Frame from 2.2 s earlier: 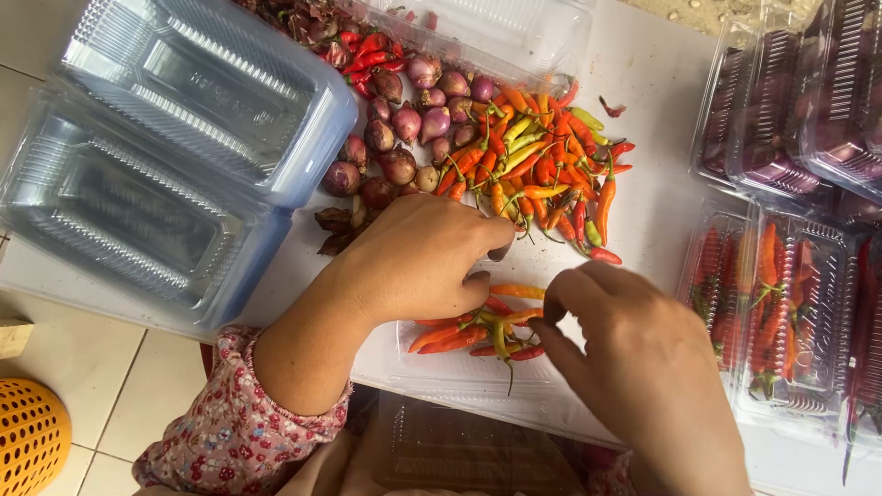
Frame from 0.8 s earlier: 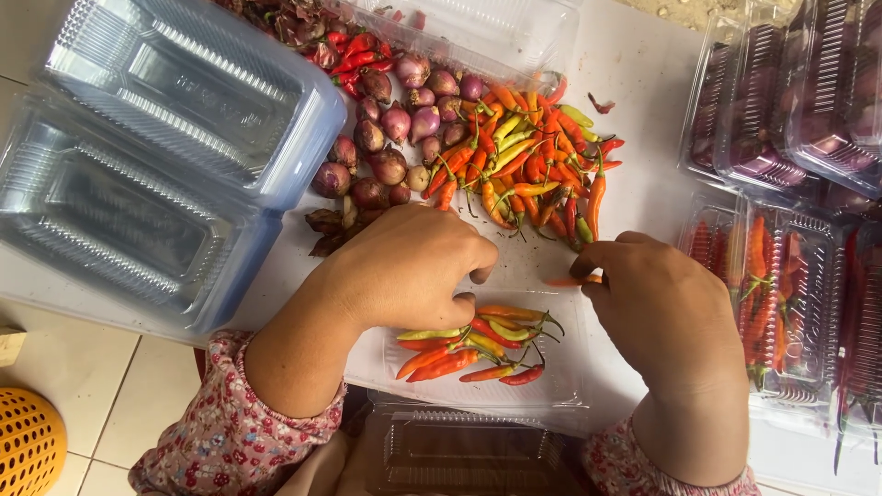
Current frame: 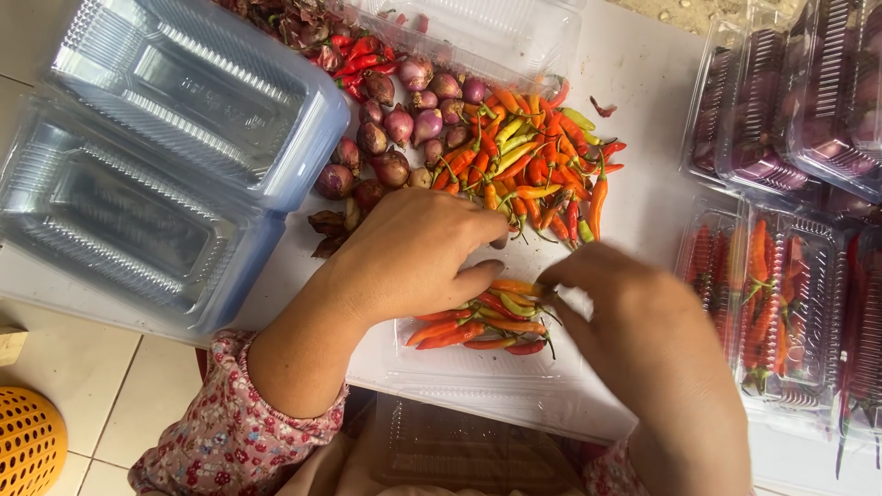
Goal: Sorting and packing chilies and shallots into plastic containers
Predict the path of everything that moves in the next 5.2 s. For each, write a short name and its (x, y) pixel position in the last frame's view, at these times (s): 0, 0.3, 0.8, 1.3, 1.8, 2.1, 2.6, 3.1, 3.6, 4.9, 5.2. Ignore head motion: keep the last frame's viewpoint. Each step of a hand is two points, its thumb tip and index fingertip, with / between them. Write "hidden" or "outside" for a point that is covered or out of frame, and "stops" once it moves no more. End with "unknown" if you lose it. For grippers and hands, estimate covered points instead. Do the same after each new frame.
long orange chili: (597, 204) (600, 195) (593, 238) (576, 292) (494, 348) (486, 351) stops
left hand: (496, 269)/(477, 251) (496, 244)/(481, 237) (497, 249)/(493, 233) (509, 266)/(510, 244) (488, 270)/(480, 261) (492, 268)/(477, 259) (496, 272)/(473, 260) (498, 287)/(487, 266) (491, 284)/(470, 273) (482, 283)/(471, 275) (491, 290)/(476, 273)
right hand: (543, 301)/(542, 282) (579, 232)/(598, 224) (586, 242)/(601, 220) (613, 311)/(588, 298) (545, 368)/(508, 308) (543, 361)/(513, 314) (610, 250)/(597, 228) (582, 257)/(592, 246) (544, 307)/(543, 310) (499, 317)/(496, 300) (550, 248)/(531, 226)

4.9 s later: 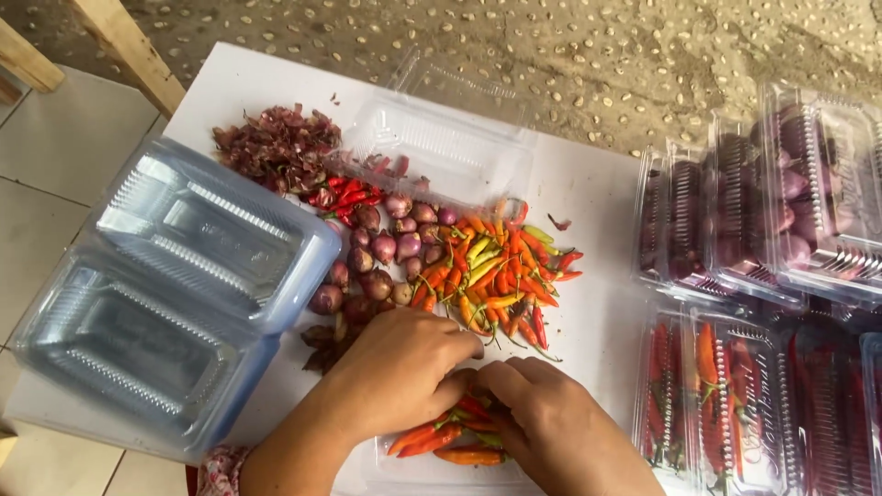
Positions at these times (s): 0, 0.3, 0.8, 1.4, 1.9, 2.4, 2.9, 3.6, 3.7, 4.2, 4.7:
yellow-green chili: hidden hidden hidden hidden hidden hidden hidden (509, 360) (506, 379) (490, 380) hidden
yellow-orange chili: hidden hidden hidden hidden hidden (479, 314) (486, 315) (464, 324) (462, 322) (472, 332) (447, 368)
left hand: (461, 378)/(451, 370) (470, 384)/(456, 368) (454, 350)/(447, 348) (448, 322)/(452, 313) (453, 318)/(468, 305) (457, 323)/(461, 303) (482, 323)/(483, 312) (454, 314)/(455, 314) (451, 311)/(453, 310) (467, 324)/(470, 329) (496, 367)/(486, 366)
right hand: (478, 412)/(475, 394) (519, 344)/(500, 325) (501, 338)/(491, 319) (435, 404)/(424, 389) (533, 320)/(527, 306) (522, 325)/(526, 309) (512, 323)/(507, 309) (553, 342)/(558, 339) (546, 365)/(543, 345) (530, 393)/(524, 375) (505, 405)/(504, 360)

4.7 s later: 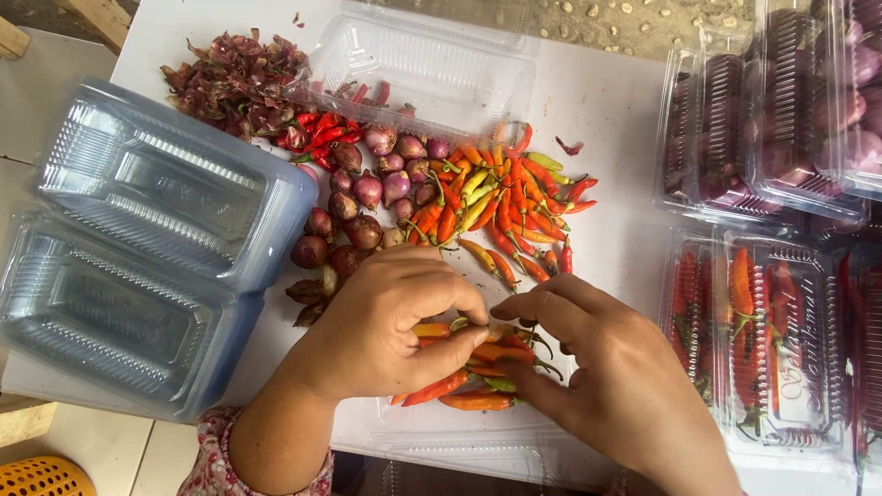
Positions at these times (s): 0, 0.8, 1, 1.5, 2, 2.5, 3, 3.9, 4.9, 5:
curved yellow-orange chili: (478, 255) (478, 255) (478, 255) (478, 255) (478, 255) (478, 255) (478, 255) (445, 333) hidden hidden
small orange chili: (503, 269) (503, 269) (503, 269) (503, 269) (503, 269) (503, 269) (503, 269) (514, 328) hidden hidden
left hand: (487, 326)/(475, 327) (493, 360)/(469, 334) (484, 303)/(455, 301) (488, 298)/(458, 301) (487, 293)/(459, 292) (469, 276)/(464, 279) (469, 290)/(477, 283) (505, 333)/(499, 293) (489, 298)/(449, 314) (487, 292)/(451, 307)
right hand: (502, 363)/(499, 316) (508, 365)/(488, 334) (466, 367)/(453, 336) (462, 372)/(462, 343) (449, 397)/(414, 403) (447, 374)/(427, 353) (525, 288)/(526, 276) (555, 298)/(555, 311) (528, 285)/(508, 264) (503, 293)/(504, 276)

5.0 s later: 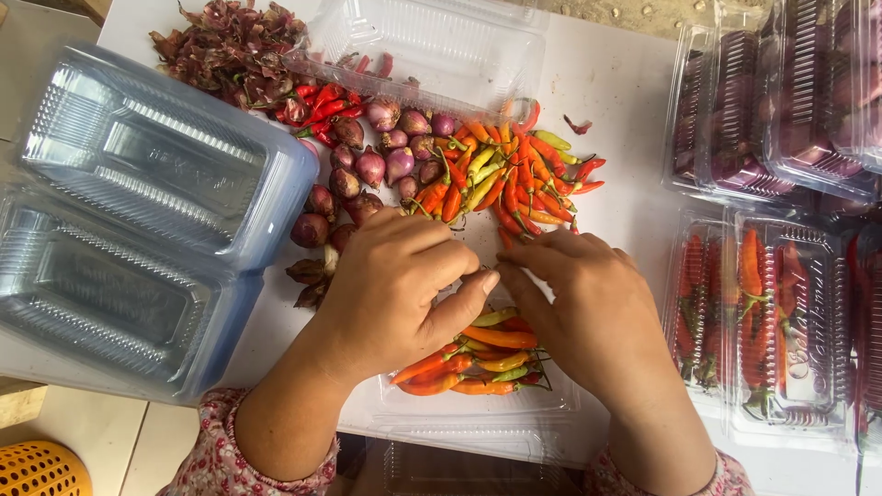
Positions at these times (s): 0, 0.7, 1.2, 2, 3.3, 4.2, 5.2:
plump red-orange chili: hidden hidden hidden (540, 252) (541, 251) (453, 371) hidden
left hand: (492, 271)/(454, 286) (493, 270)/(462, 279) (473, 306)/(439, 305) (462, 295)/(435, 300) (466, 326)/(440, 294) (468, 297)/(438, 289) (475, 305)/(443, 304)
right hand: (505, 274)/(506, 257) (503, 267)/(514, 270) (515, 276)/(512, 262) (442, 360)/(457, 355) (525, 255)/(534, 237) (514, 365)/(507, 361) (568, 243)/(567, 231)

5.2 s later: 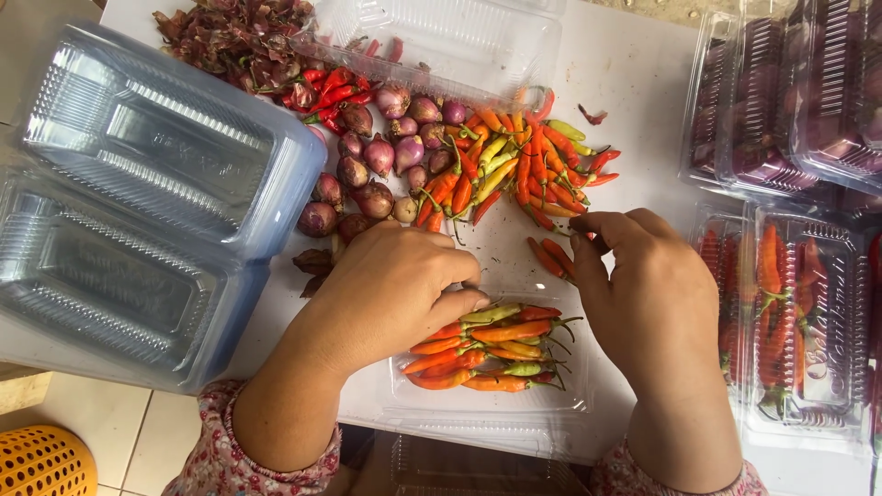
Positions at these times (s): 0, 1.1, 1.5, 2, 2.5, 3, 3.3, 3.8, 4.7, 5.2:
red-orange chili: (544, 256) (537, 244) (550, 238) (520, 264) (435, 367) (438, 363) hidden hidden hidden hidden
bright orange chili: hidden hidden hidden hidden hidden hidden hidden (508, 251) (414, 149) (355, 87)
left hand: (485, 300)/(452, 299) (488, 299)/(451, 295) (488, 299)/(448, 298) (481, 289)/(461, 282) (468, 287)/(453, 289) (473, 286)/(448, 290) (478, 288)/(447, 289) (481, 293)/(456, 286) (377, 160)/(359, 100) (479, 269)/(470, 274)
right hand: (581, 238)/(580, 226) (538, 267)/(546, 234) (561, 259)/(565, 235) (512, 283)/(528, 271) (447, 386)/(418, 366) (455, 367)/(423, 358) (455, 369)/(436, 354) (536, 272)/(531, 264) (559, 236)/(558, 228) (590, 242)/(588, 229)

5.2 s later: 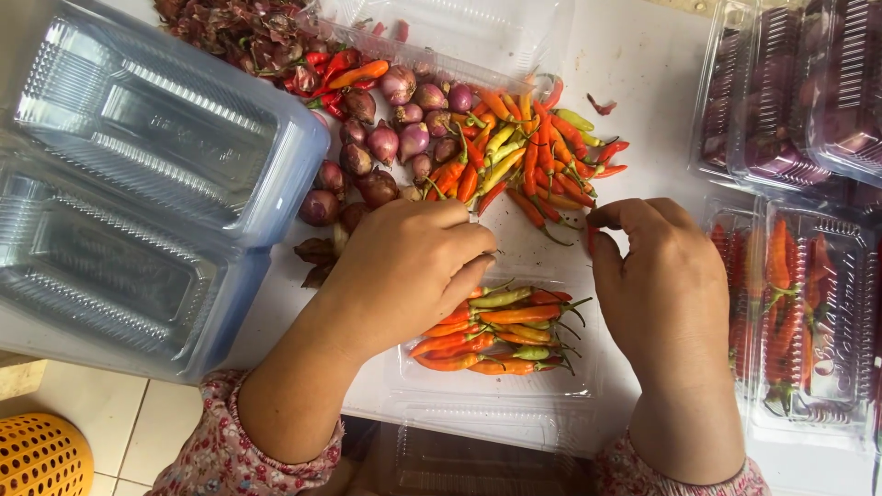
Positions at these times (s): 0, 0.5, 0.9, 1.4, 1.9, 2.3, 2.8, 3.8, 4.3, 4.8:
clear plastic clamshell container: (496, 344) (496, 344) (496, 344) (496, 344) (496, 344) (496, 344) (496, 344) (512, 337) (501, 323) (491, 349)
glossy red chili: (591, 240) (600, 234) (590, 221) hidden hidden hidden hidden hidden hidden hidden
left hand: (484, 259)/(475, 263) (492, 268)/(470, 270) (494, 286)/(463, 274) (493, 282)/(458, 275) (482, 285)/(460, 276) (491, 281)/(493, 263) (501, 286)/(505, 261) (508, 253)/(510, 244) (514, 266)/(514, 247) (495, 361)/(519, 258)
right hand: (597, 232)/(594, 220) (604, 252)/(615, 212) (581, 232)/(583, 214) (496, 354)/(514, 352) (489, 349)/(485, 337) (544, 267)/(538, 235) (544, 288)/(542, 268) (632, 495)/(608, 419) (581, 401)/(606, 353) (566, 377)/(601, 308)

